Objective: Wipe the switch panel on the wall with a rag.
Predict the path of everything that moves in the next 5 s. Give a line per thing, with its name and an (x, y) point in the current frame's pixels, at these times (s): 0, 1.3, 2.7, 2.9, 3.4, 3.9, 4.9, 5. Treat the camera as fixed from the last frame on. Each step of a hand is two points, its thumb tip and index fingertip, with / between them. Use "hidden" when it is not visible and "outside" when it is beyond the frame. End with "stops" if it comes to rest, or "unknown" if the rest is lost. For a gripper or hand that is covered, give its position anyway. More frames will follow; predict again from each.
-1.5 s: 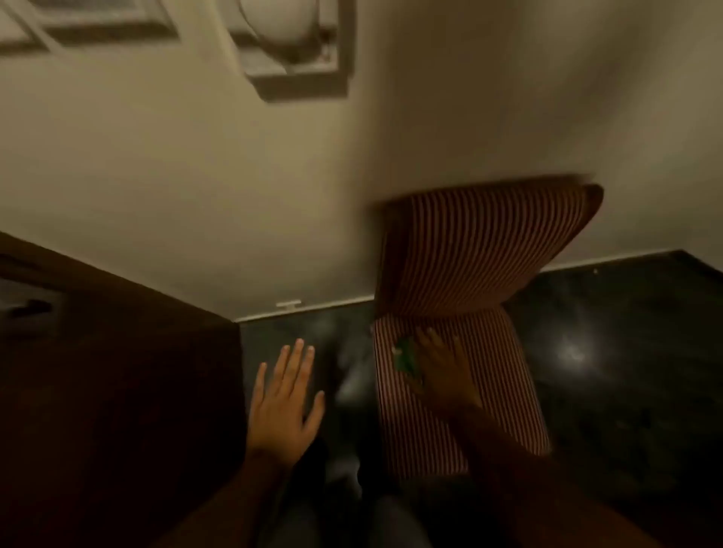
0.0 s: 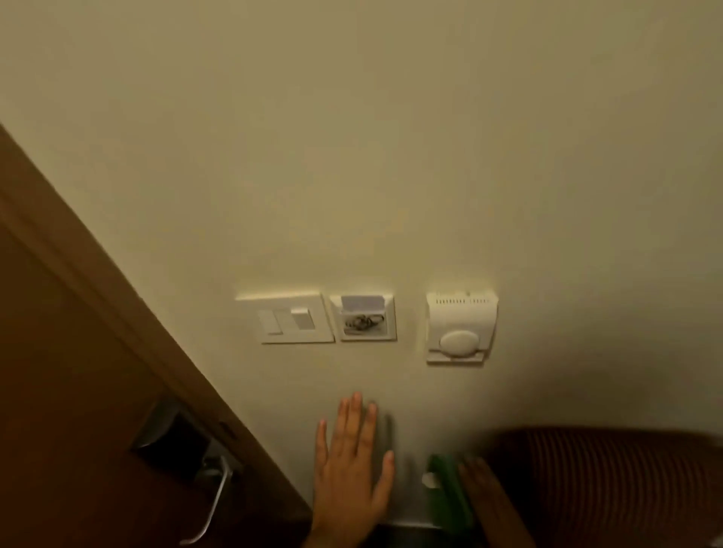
green rag: (450, 494) (377, 359) (365, 354) (358, 351) (351, 345) (342, 350) (355, 351) (329, 349)
left hand: (386, 450)/(360, 393) (319, 240)/(292, 187) (306, 235)/(283, 183) (307, 235)/(285, 182) (306, 237)/(286, 184) stops
right hand: (474, 490)/(459, 450) (371, 371)/(380, 342) (367, 359)/(353, 332) (357, 356)/(350, 328) (352, 351)/(340, 323) (340, 357)/(328, 329) (345, 357)/(346, 328) (324, 355)/(313, 326)

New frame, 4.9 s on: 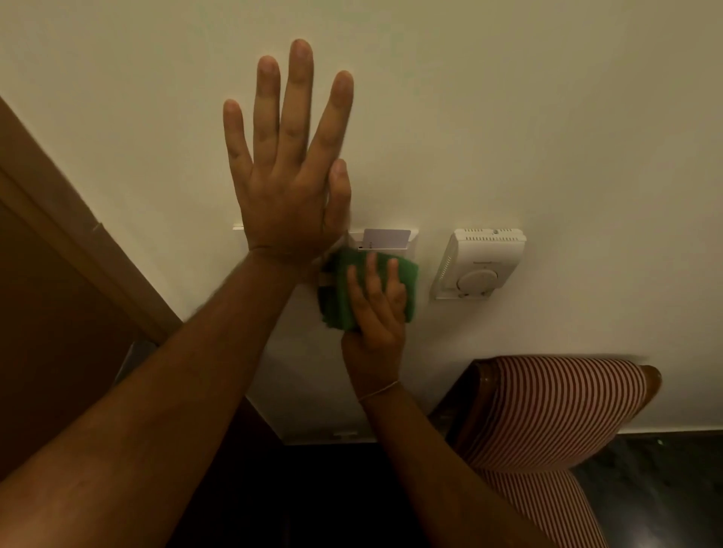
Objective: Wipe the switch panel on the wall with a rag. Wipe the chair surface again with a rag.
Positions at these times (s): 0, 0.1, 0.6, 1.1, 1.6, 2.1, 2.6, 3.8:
green rag: (367, 289) (341, 287) (348, 287) (371, 288) (388, 289) (407, 298) (469, 359) (484, 513)
left hand: (326, 152)/(318, 73) (325, 150)/(317, 75) (330, 152)/(320, 74) (329, 154)/(322, 73) (327, 154)/(322, 73) (329, 152)/(316, 67) (343, 248)/(316, 182) (413, 511)/(405, 468)
right hand: (354, 296)/(361, 264) (331, 293)/(326, 261) (334, 295)/(333, 262) (359, 295)/(361, 265) (386, 292)/(388, 264) (396, 302)/(399, 274) (465, 376)/(463, 332) (467, 532)/(476, 487)

